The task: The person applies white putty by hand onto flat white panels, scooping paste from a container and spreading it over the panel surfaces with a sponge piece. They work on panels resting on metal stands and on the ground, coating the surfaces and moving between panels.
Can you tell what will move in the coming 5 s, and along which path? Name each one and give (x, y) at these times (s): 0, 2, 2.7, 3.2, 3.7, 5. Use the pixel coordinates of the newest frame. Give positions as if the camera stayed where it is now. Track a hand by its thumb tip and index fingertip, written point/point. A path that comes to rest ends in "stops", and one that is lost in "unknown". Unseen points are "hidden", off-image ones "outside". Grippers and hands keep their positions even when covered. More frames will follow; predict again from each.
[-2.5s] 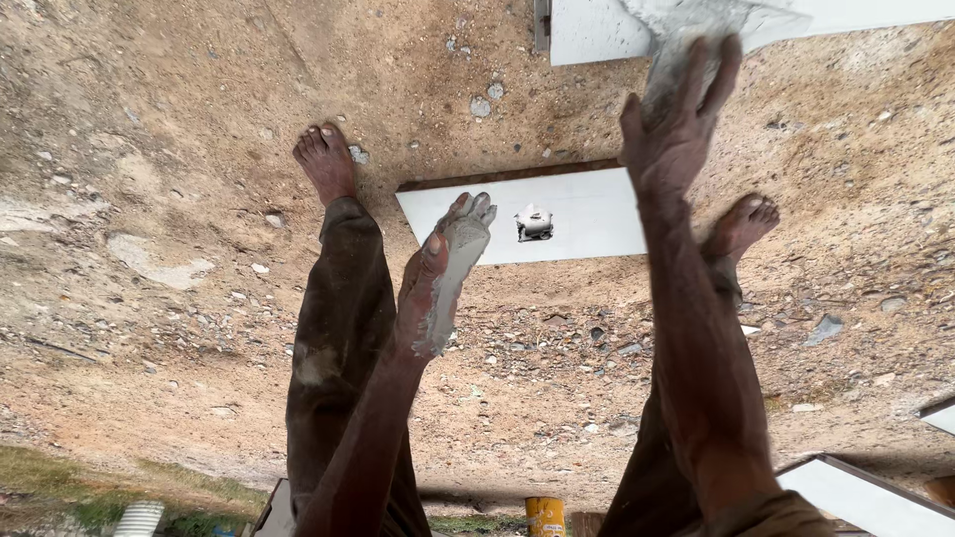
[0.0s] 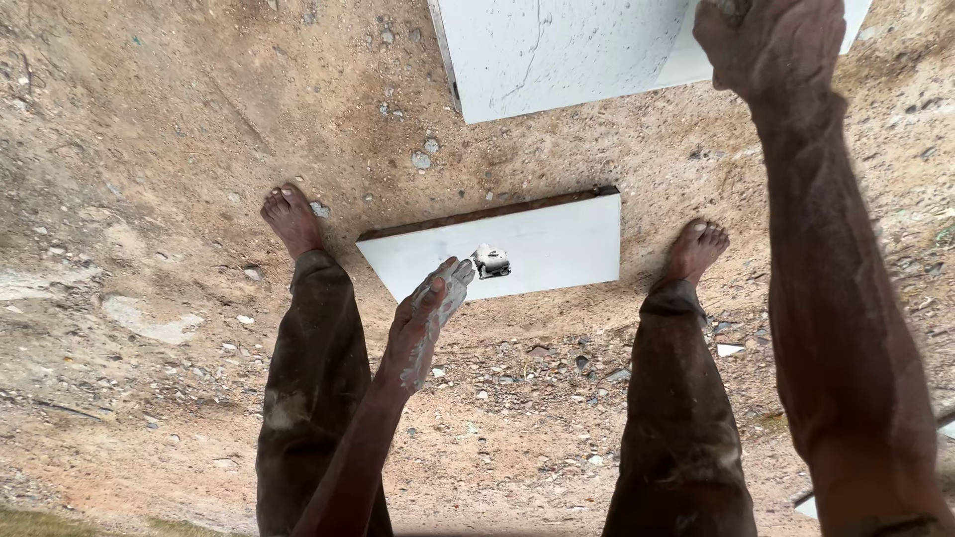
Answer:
wide putty scraper: hidden (800, 5) (777, 73) (638, 257) (610, 277) (384, 184)
lump of white putty: (445, 306) (440, 310) (455, 326) (489, 302) (536, 268) (365, 307)
left hand: (434, 288)/(456, 267) (430, 287)/(448, 268) (451, 294)/(472, 272) (550, 176)/(595, 171) (428, 226)/(529, 164) (279, 281)/(350, 225)

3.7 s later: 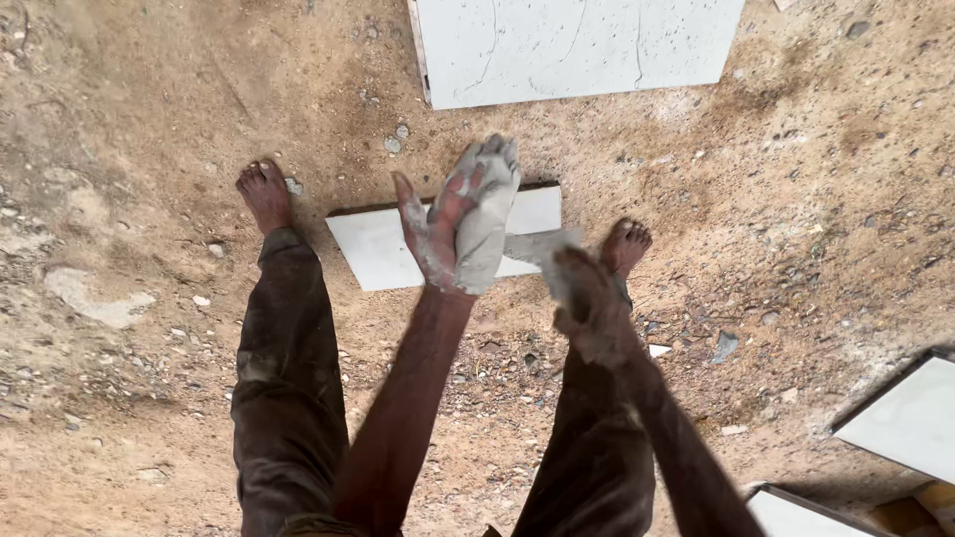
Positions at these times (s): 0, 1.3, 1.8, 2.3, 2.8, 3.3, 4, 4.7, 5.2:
wide putty scraper: (549, 254) (366, 125) (558, 99) (495, 33) (494, 42) (492, 51) (511, 208) (468, 312) (589, 143)
lump of white putty: (485, 227) (333, 262) (387, 280) (363, 275) (361, 276) (354, 275) (384, 264) (347, 253) (401, 284)
left hand: (396, 183)/(483, 141) (256, 232)/(326, 190) (335, 219)/(398, 213) (316, 222)/(378, 207) (314, 221)/(375, 207) (305, 218)/(367, 202) (352, 218)/(406, 200) (274, 213)/(355, 196) (355, 227)/(431, 239)
right hand: (552, 306)/(555, 256) (395, 164)/(345, 132) (553, 133)/(570, 81) (488, 41)/outside unknown

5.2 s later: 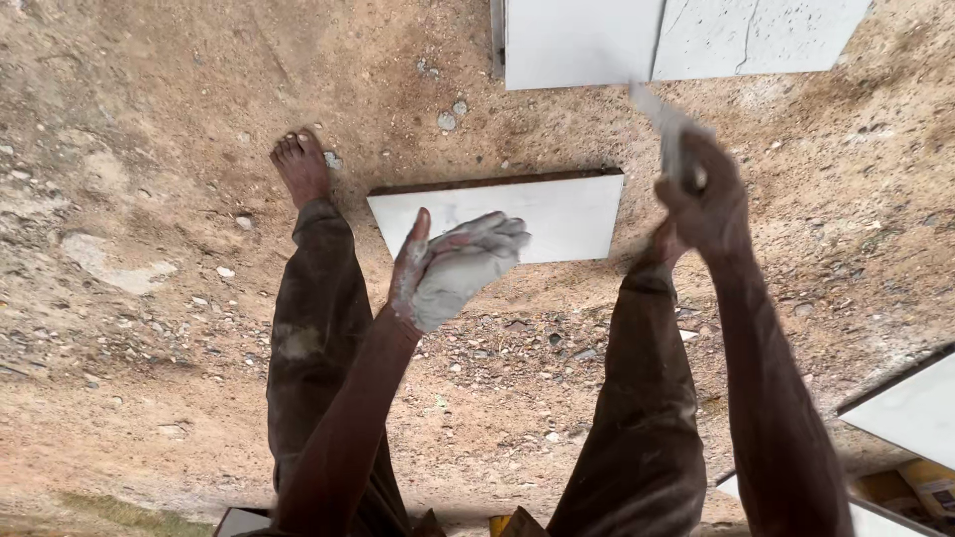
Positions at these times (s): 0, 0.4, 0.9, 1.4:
wide putty scraper: (668, 131) (714, 24) (704, 26) hidden
lump of white putty: (461, 277) (434, 271) stops
left hand: (415, 216)/(493, 231) (399, 206)/(462, 206) (393, 206)/(455, 205) (398, 195)/(465, 195)
right hand: (664, 180)/(681, 134) (721, 26)/(716, 31) (713, 24)/(710, 35) unknown

